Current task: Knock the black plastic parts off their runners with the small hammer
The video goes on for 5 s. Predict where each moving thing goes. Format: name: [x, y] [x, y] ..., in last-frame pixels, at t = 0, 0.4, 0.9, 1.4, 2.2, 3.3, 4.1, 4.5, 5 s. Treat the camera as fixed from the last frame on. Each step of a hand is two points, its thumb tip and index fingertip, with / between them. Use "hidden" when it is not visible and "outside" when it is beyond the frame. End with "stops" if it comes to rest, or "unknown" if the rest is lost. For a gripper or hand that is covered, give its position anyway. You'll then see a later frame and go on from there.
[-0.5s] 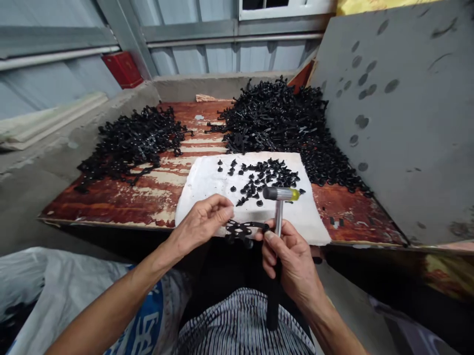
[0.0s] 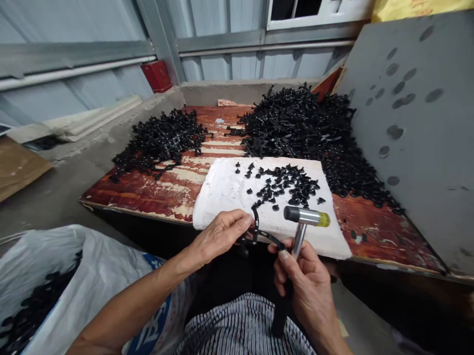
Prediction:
small hammer with yellow and black tips: [298, 243] [283, 235] [307, 220] [308, 220] [302, 210] [257, 182] [318, 191] [316, 188] [319, 191]
black plastic branched runner: [257, 233] [252, 224] [244, 198] [245, 199] [245, 198] [243, 196] hidden hidden hidden
left hand: [254, 217]/[254, 229] [251, 213]/[246, 221] [244, 192]/[236, 201] [245, 193]/[237, 201] [244, 192]/[233, 195] [243, 192]/[233, 196] [220, 118]/[217, 112] [255, 140]/[259, 136] [239, 142]/[238, 140]
right hand: [280, 247]/[283, 244] [271, 238]/[269, 237] [295, 222]/[292, 222] [295, 223]/[294, 223] [300, 222]/[296, 204] [280, 195]/[260, 171] [315, 191]/[316, 184] [317, 185]/[312, 184] [318, 192]/[318, 183]

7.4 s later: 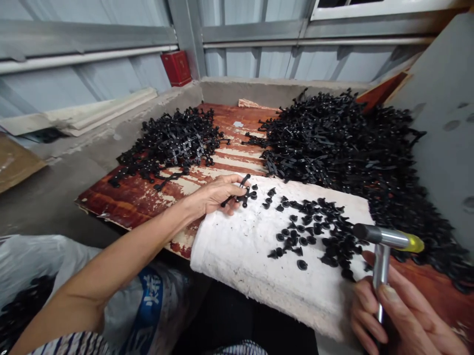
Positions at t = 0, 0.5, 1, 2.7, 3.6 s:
small hammer with yellow and black tips: [381, 271] [383, 273] [382, 270] [331, 245] [283, 186]
right hand: [377, 283]/[364, 266] [380, 285]/[367, 268] [380, 283]/[366, 268] [327, 265]/[325, 236] [286, 211]/[270, 182]

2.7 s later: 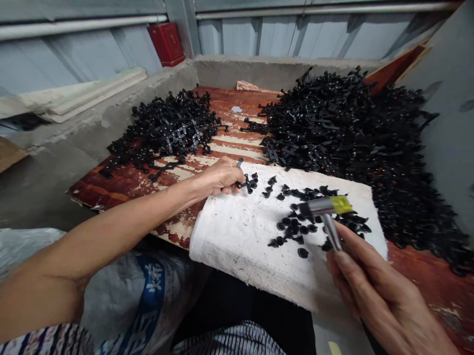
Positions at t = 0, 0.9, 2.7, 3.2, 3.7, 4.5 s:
small hammer with yellow and black tips: [333, 233] [284, 173] hidden [268, 166] [277, 178] [293, 200]
right hand: [328, 253]/[326, 223] [287, 199]/[270, 169] unknown

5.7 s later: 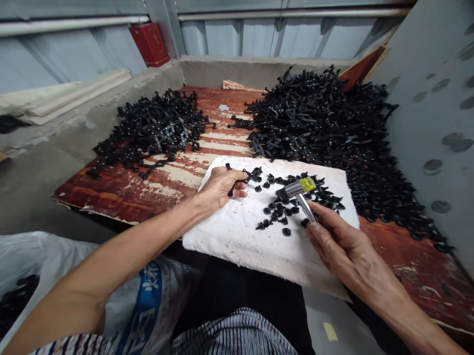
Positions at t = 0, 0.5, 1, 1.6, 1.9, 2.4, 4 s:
small hammer with yellow and black tips: [306, 208] [308, 209] [311, 209] [312, 209] [312, 209] [313, 209] [272, 184]
right hand: [308, 223]/[299, 204] [311, 222]/[301, 204] [314, 224]/[303, 203] [314, 223]/[303, 203] [315, 223]/[304, 203] [315, 224]/[304, 202] [293, 209]/[270, 181]

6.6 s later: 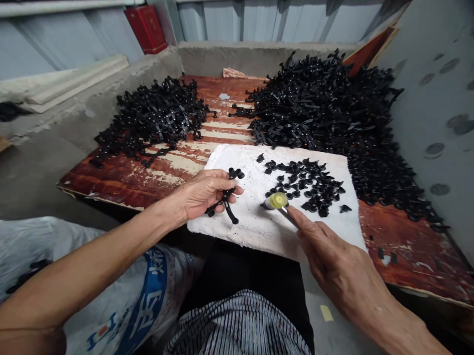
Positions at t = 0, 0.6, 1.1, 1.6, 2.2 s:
small hammer with yellow and black tips: hidden [320, 213] [319, 209] [307, 209] [335, 227]
black plastic branched runner: [226, 194] [247, 198] [278, 209] [244, 195] [265, 206]
left hand: [240, 185]/[231, 182] [258, 195]/[254, 186] [293, 209]/[287, 197] [256, 197]/[251, 194] [277, 204]/[272, 204]

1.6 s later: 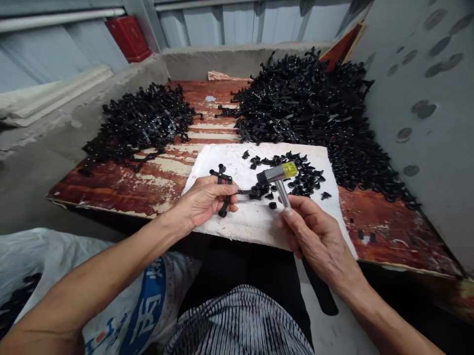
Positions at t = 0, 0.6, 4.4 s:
small hammer with yellow and black tips: [284, 197] [311, 212] [320, 201]
black plastic branched runner: [228, 190] [248, 199] hidden
left hand: [240, 191]/[234, 189] [259, 197]/[254, 196] unknown
right hand: [282, 206]/[275, 204] [309, 219]/[302, 216] [320, 213]/[316, 194]

